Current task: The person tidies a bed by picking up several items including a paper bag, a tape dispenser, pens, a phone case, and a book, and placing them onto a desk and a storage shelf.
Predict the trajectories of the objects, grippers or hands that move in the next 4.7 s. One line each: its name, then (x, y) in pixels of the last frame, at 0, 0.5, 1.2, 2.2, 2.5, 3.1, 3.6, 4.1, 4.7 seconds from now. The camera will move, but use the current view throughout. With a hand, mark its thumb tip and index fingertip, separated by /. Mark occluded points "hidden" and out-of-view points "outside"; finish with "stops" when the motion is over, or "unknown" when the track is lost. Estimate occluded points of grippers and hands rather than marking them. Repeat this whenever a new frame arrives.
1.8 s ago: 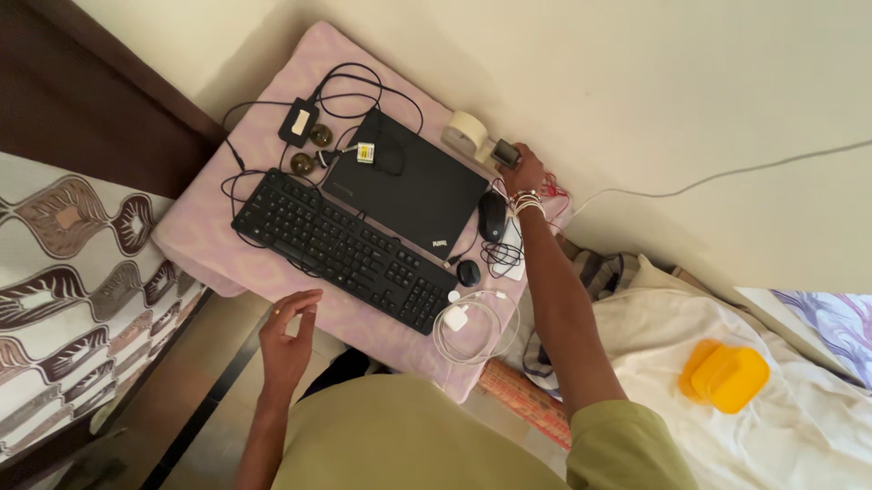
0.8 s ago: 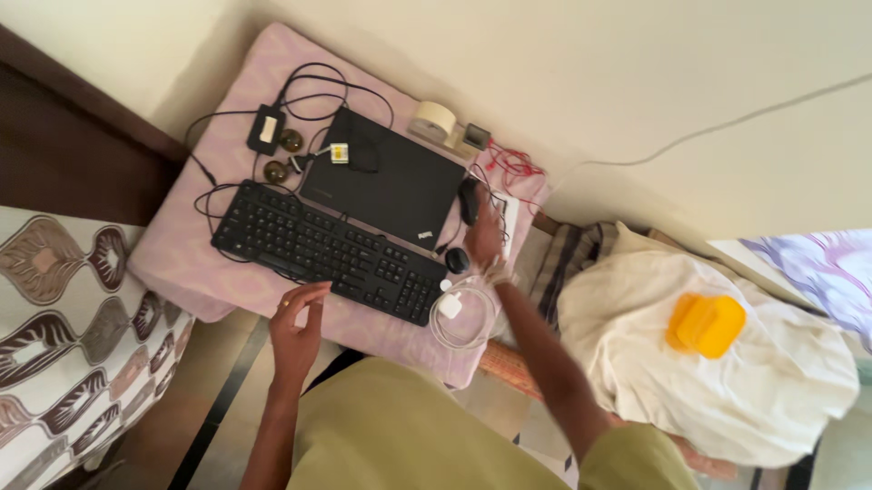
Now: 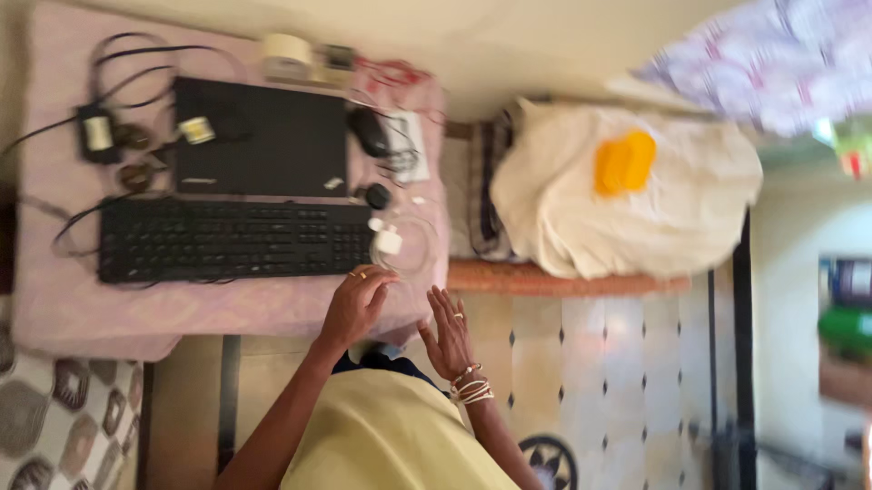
left hand: (384, 286)/(393, 278) (507, 357)/(518, 357) (601, 475)/outside outside outside outside outside outside outside
right hand: (419, 323)/(430, 290) (515, 398)/(531, 375) outside outside outside outside outside outside outside

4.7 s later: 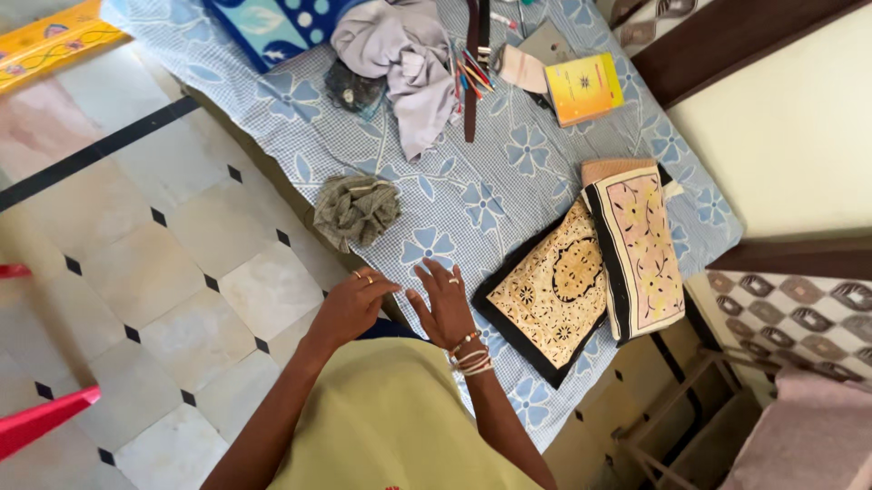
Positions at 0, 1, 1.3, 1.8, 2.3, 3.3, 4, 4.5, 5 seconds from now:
bunch of colored pens: (471, 76) (471, 76) (471, 76) (471, 76) (471, 76) (458, 88) (429, 99) (418, 87) (416, 88)
brown belt with metal buckle: (473, 54) (473, 54) (473, 54) (473, 54) (473, 54) (473, 54) (473, 54) (473, 54) (465, 88)
left hand: (380, 293)/(396, 286) (377, 129)/(394, 128) (372, 110)/(386, 110) (382, 84)/(396, 84) (419, 101)/(431, 100) (423, 108)/(424, 109) (424, 121)/(425, 117) (420, 103)/(407, 112) (424, 94)/(413, 106)
right hand: (409, 293)/(417, 267) (394, 143)/(411, 134) (394, 125)/(412, 121) (416, 118)/(432, 111) (434, 121)/(447, 114) (438, 114)/(446, 110) (444, 103)/(452, 98) (457, 102)/(468, 93) (463, 127)/(469, 124)

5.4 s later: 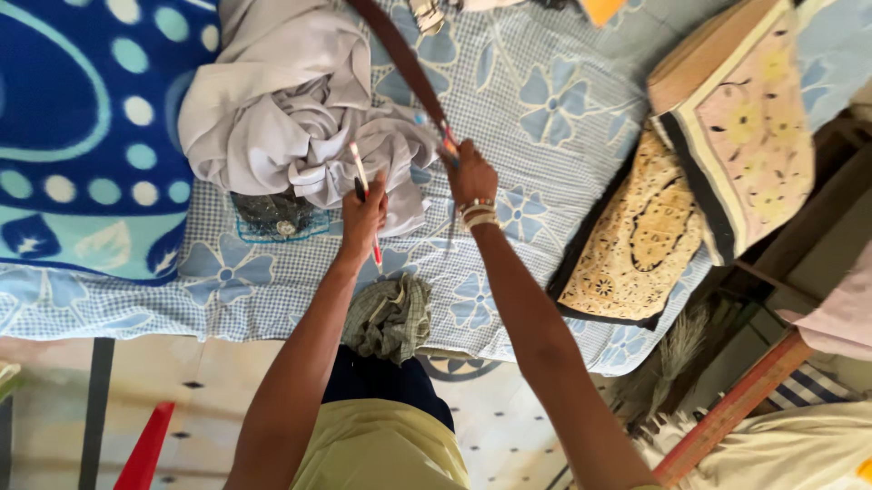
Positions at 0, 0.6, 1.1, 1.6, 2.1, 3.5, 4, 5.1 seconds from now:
bunch of colored pens: (443, 147) (453, 363) (458, 407) (481, 469) outside hidden outside outside
brown belt with metal buckle: (402, 57) (368, 121) stops
left hand: (382, 178)/(381, 207) (434, 288)/(431, 304) (481, 355)/(461, 357) (474, 360)/(473, 361) (550, 461)/(548, 451) (548, 488)/(533, 476) outside outside
right hand: (441, 155)/(462, 154) (432, 332)/(439, 341) (436, 369)/(445, 362) (493, 418)/(496, 390) (527, 408)/(514, 379) outside outside outside

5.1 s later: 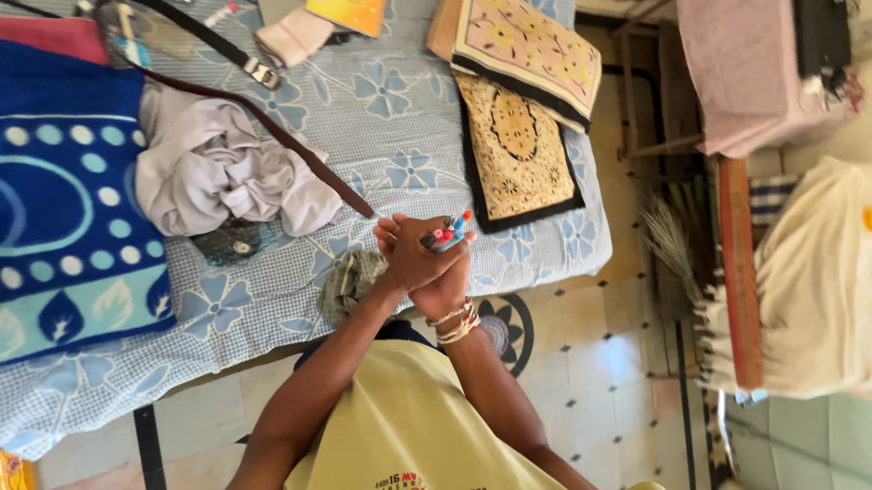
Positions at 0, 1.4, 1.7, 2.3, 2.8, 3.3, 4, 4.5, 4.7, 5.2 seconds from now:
bunch of colored pens: (446, 235) (652, 346) (680, 347) (725, 311) (778, 302) (808, 301) (829, 231) (837, 179) (844, 167) outside
left hand: (470, 239)/(446, 246) (687, 364)/(668, 364) (709, 360)/(692, 365) (752, 327)/(740, 327) (812, 308)/(795, 306) (842, 302)/(827, 303) (866, 217)/(851, 221) (867, 156)/(854, 164) (871, 143)/(859, 151) outside
right hand: (463, 219)/(396, 216) (612, 369)/(628, 352) (640, 362)/(656, 344) (684, 314)/(711, 309) (742, 316)/(744, 315) (778, 314)/(779, 313) (797, 246)/(798, 247) (813, 198)/(812, 192) (825, 184)/(823, 177) outside

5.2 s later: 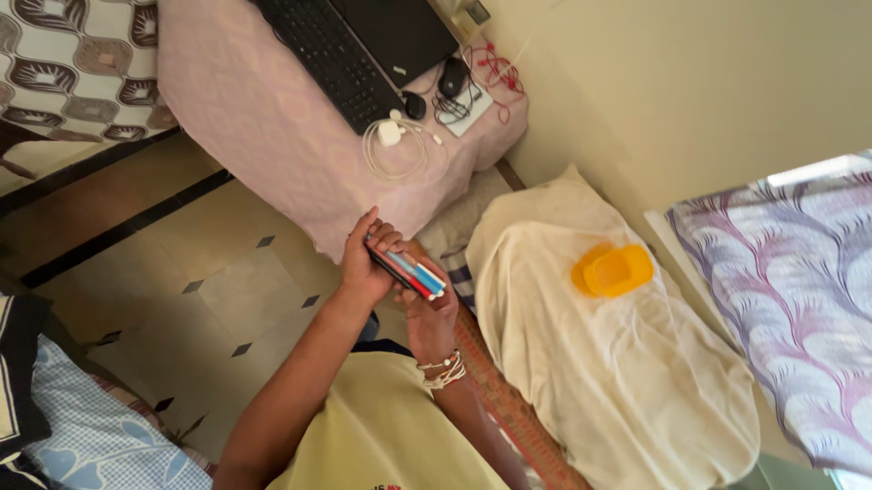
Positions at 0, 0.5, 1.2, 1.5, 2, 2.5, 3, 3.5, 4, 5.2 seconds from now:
bunch of colored pens: (406, 269) (421, 198) (383, 23) outside outside outside outside outside outside outside
left hand: (372, 210)/(367, 233) (381, 161)/(382, 181) (366, 31)/(392, 40) (366, 5)/(377, 20) (396, 32)/(405, 41) (356, 25)/(364, 29) (363, 18)/(370, 21) stops
right hand: (406, 293)/(420, 261) (417, 188)/(421, 184) (413, 33)/(408, 40) (424, 15)/(416, 20) (478, 10)/(480, 20) outside outside outside outside outside

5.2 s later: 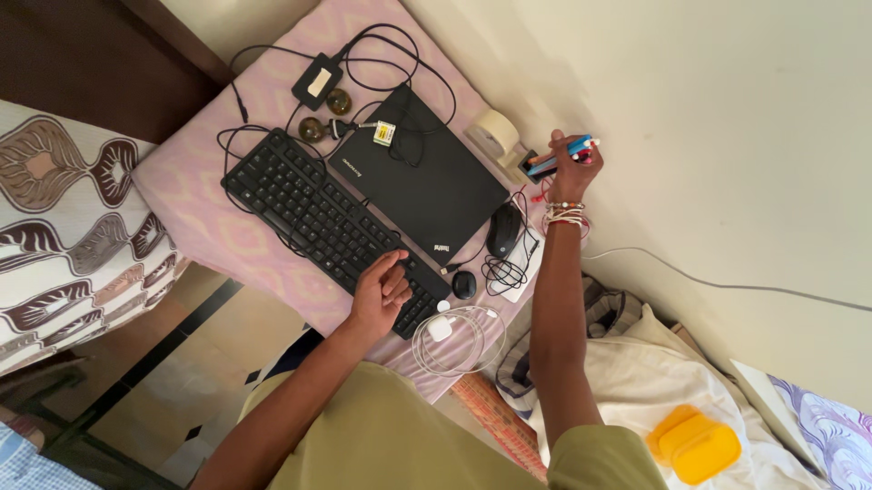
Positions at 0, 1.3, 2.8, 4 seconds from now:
bunch of colored pens: (561, 157) (548, 159) (536, 172) (536, 172)
left hand: (392, 256)/(403, 257) (392, 257)/(403, 259) (392, 280)/(406, 282) (379, 412)/(370, 390)
right hand: (558, 131)/(560, 143) (533, 147)/(537, 146) (467, 299)/(481, 279) (404, 408)/(404, 381)

